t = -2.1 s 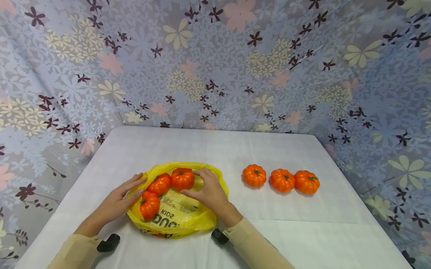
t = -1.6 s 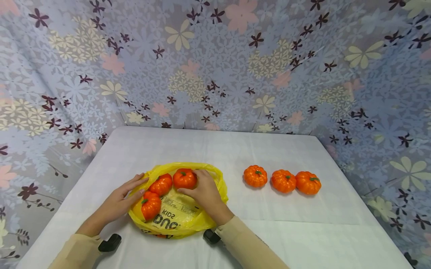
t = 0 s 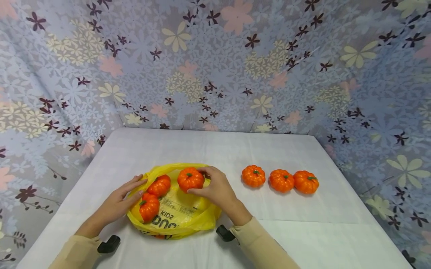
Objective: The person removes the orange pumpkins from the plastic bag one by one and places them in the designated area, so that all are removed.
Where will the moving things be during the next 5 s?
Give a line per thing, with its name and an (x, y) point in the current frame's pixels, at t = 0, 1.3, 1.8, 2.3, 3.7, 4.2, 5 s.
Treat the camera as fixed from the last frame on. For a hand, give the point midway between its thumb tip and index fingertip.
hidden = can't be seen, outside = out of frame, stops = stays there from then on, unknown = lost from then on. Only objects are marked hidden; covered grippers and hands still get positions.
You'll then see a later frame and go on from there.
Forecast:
small orange pumpkin: (191, 180) (247, 183) (267, 194) (288, 202) (316, 211) stops
right hand: (197, 180) (254, 184) (276, 192) (295, 201) (330, 205) (327, 198) (260, 174)

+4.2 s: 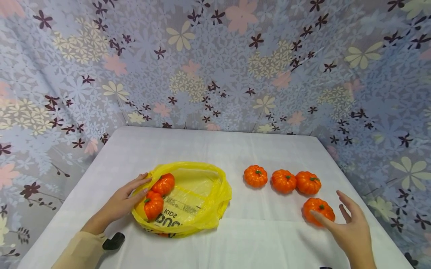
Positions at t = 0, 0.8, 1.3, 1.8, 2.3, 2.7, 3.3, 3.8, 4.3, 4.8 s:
small orange pumpkin: (154, 205) (154, 205) (154, 205) (154, 205) (154, 205) (154, 205) (154, 205) (156, 206) (160, 203) (180, 188)
right hand: (330, 199) (263, 174) (227, 180) (201, 186) (178, 197) (166, 200) (158, 204) (160, 205) (168, 201) (187, 188)

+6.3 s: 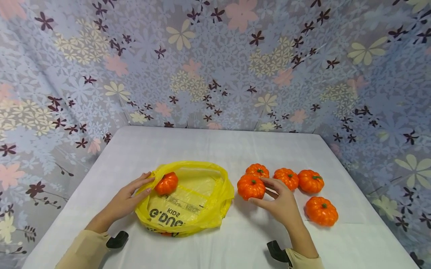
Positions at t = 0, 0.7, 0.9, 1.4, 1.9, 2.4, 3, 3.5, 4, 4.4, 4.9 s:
small orange pumpkin: (251, 188) (277, 198) (282, 201) (289, 206) stops
right hand: (260, 188) (284, 198) (289, 201) (297, 209) (297, 212) (291, 199) (251, 191) (220, 186) (204, 181) (196, 182) (185, 181)

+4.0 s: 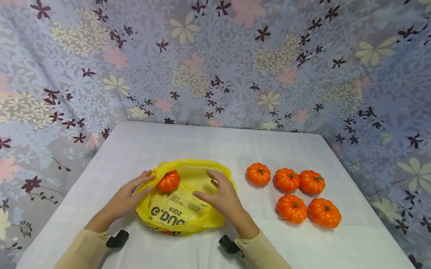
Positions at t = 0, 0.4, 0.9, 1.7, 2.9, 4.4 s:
small orange pumpkin: (168, 182) (168, 182) (168, 182) (171, 184) (189, 182) (258, 196)
right hand: (206, 181) (197, 181) (186, 179) (175, 183) (197, 183) (265, 196)

